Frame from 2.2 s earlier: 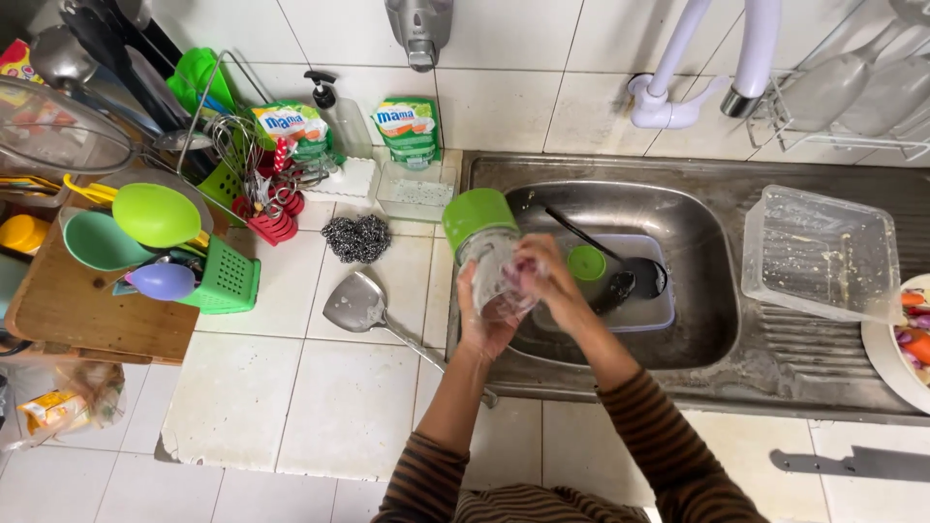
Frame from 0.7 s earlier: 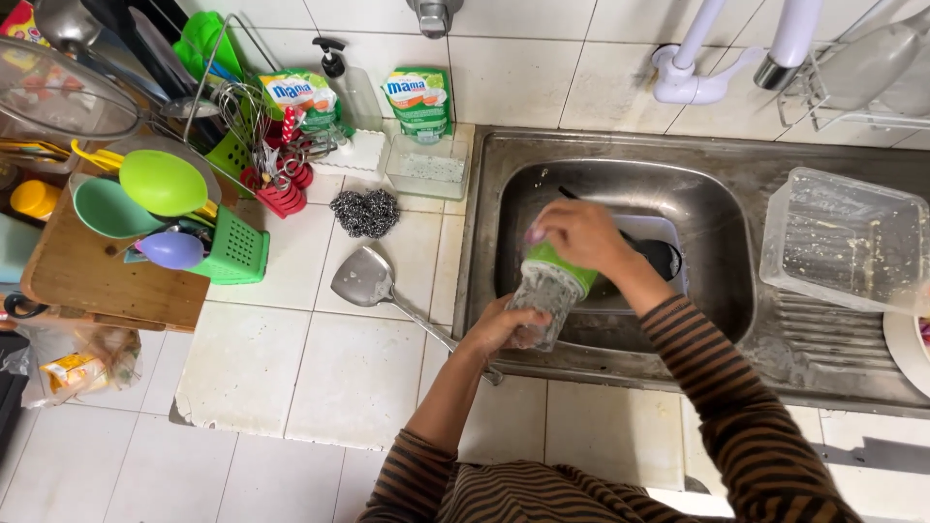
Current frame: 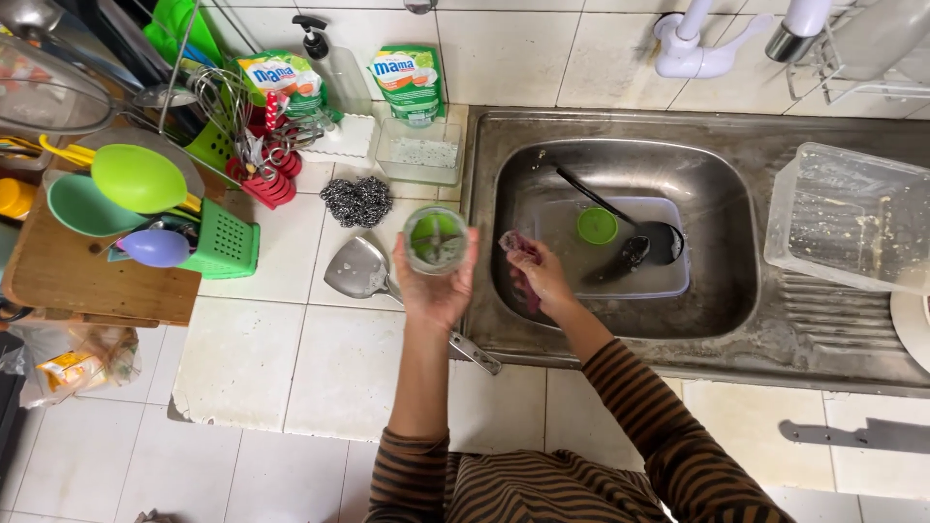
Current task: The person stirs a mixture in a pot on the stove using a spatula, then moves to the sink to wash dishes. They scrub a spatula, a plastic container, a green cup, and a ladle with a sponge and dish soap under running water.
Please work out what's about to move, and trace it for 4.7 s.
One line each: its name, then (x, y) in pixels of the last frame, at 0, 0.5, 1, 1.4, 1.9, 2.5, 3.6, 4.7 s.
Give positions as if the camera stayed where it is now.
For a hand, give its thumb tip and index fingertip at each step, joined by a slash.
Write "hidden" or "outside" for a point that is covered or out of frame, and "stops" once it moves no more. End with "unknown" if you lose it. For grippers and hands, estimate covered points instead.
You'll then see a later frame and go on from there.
clear blender cup with green base: (436, 240) (400, 233) stops
small round green lid: (596, 225) (593, 229) (551, 261) (528, 258) (529, 250) (530, 240) (508, 287) (394, 195)
pink sponge: (519, 254) (571, 243) (571, 273) (543, 246) (505, 220) (496, 241) (509, 269) (458, 152)
left hand: (400, 231)/(447, 232) (421, 254)/(481, 239) (545, 218)/(529, 235) (520, 220)/(541, 215) (509, 222)/(530, 221) (504, 233)/(524, 231) (480, 231)/(520, 242) (432, 207)/(393, 167)
right hand: (507, 253)/(517, 242) (586, 243)/(585, 241) (552, 241)/(550, 235) (541, 247)/(545, 249) (551, 214)/(554, 217) (529, 224)/(534, 223) (519, 264)/(518, 249) (457, 163)/(464, 135)

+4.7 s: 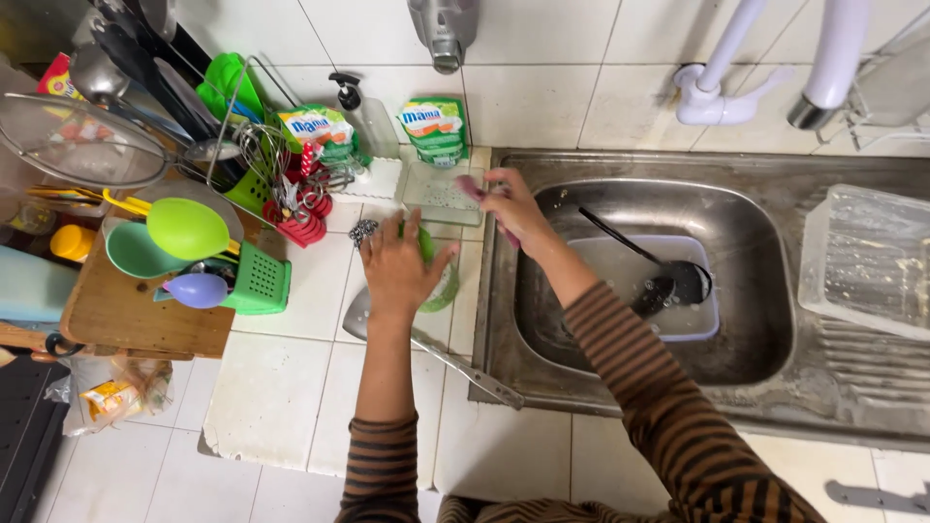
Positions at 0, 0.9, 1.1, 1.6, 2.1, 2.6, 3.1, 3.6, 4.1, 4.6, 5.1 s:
pink sponge: (480, 195) (594, 264) (675, 312) (724, 353) (650, 277) (604, 263) (571, 294) (584, 290) (496, 337) (469, 332) (627, 247)
black stone pestle: (651, 298) (651, 298) (656, 289) (655, 298) (615, 308) (587, 305) (574, 297) (551, 273) (468, 323) (428, 323) (427, 332)
left hand: (453, 249)/(416, 212) (575, 320)/(573, 297) (618, 330)/(622, 308) (657, 319)/(633, 307) (603, 290)/(628, 323) (559, 295)/(596, 331) (560, 280)/(592, 314) (540, 297)/(546, 294) (460, 316)/(494, 305) (439, 311)/(466, 310) (459, 347)/(408, 347)
right hand: (479, 206)/(485, 178) (588, 261)/(608, 251) (674, 310)/(691, 305) (722, 348)/(734, 346) (639, 265)/(646, 262) (609, 239)/(585, 255) (539, 324)/(538, 312) (558, 274)/(569, 275) (501, 363)/(487, 320) (474, 348)/(463, 322) (619, 255)/(634, 240)

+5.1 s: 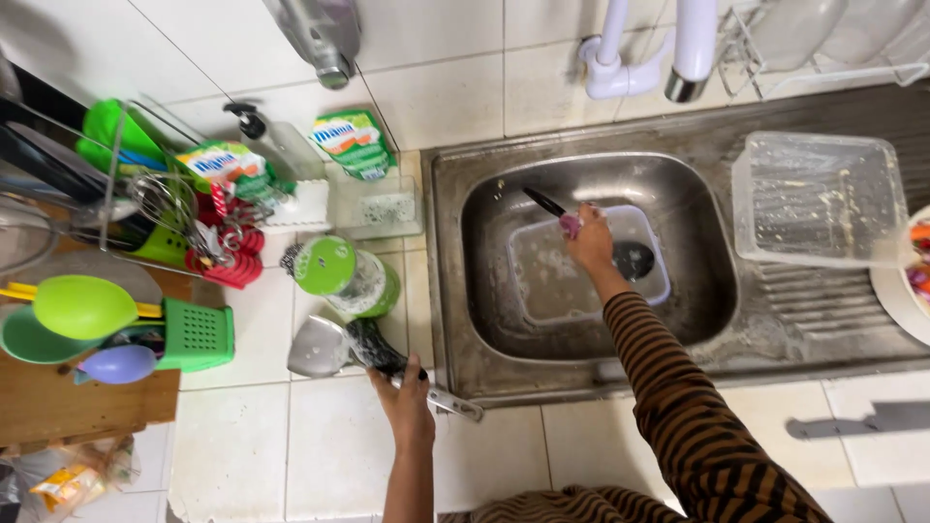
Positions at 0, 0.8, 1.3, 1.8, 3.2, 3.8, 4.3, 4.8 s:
pink sponge: (571, 224) (525, 296) (600, 243) (582, 231) (551, 258) (537, 243) (527, 251) (498, 307)
black plastic ladle: (596, 235) (585, 284) (536, 283) (548, 319) (518, 305) (523, 319) (523, 318) (529, 290)
left hand: (415, 360)/(367, 370) (518, 327)/(497, 287) (515, 345)/(523, 326) (522, 355)/(533, 393) (495, 346)/(508, 378) (502, 349)/(513, 384) (507, 336)/(528, 366) (517, 358)/(507, 344)
right hand: (565, 233)/(576, 216) (532, 309)/(508, 286) (645, 224)/(596, 215) (580, 229)/(561, 238) (531, 255)/(541, 272) (500, 263)/(518, 266) (499, 257)/(517, 260) (486, 316)/(492, 323)

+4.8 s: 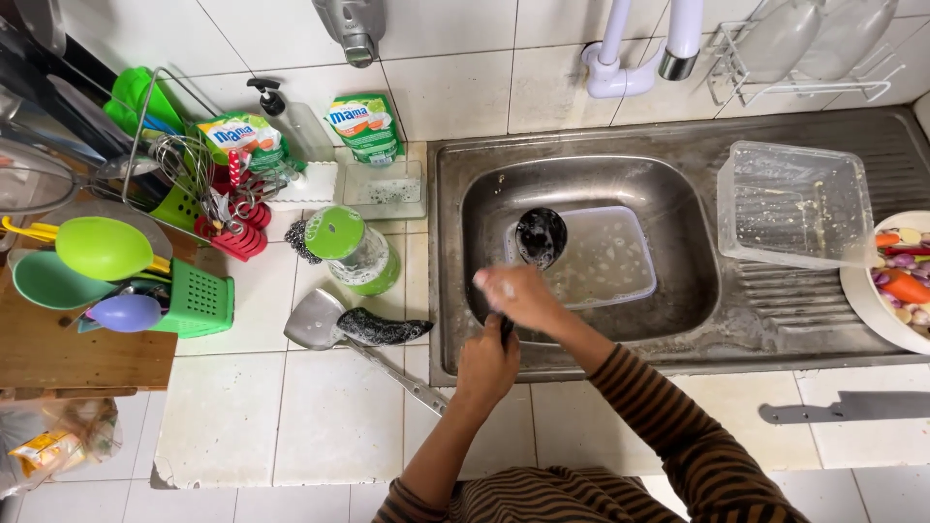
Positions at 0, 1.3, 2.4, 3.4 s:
pink sponge: (494, 283) (532, 242) (563, 237) (543, 291)
black plastic ladle: (523, 276) (505, 280) (507, 266) (445, 302)
left hand: (509, 336)/(499, 324) (485, 326)/(480, 308) (487, 324)/(478, 306) (399, 303)/(402, 329)
right hand: (482, 290)/(487, 299) (541, 245)/(533, 231) (563, 239)/(564, 217) (543, 305)/(524, 282)

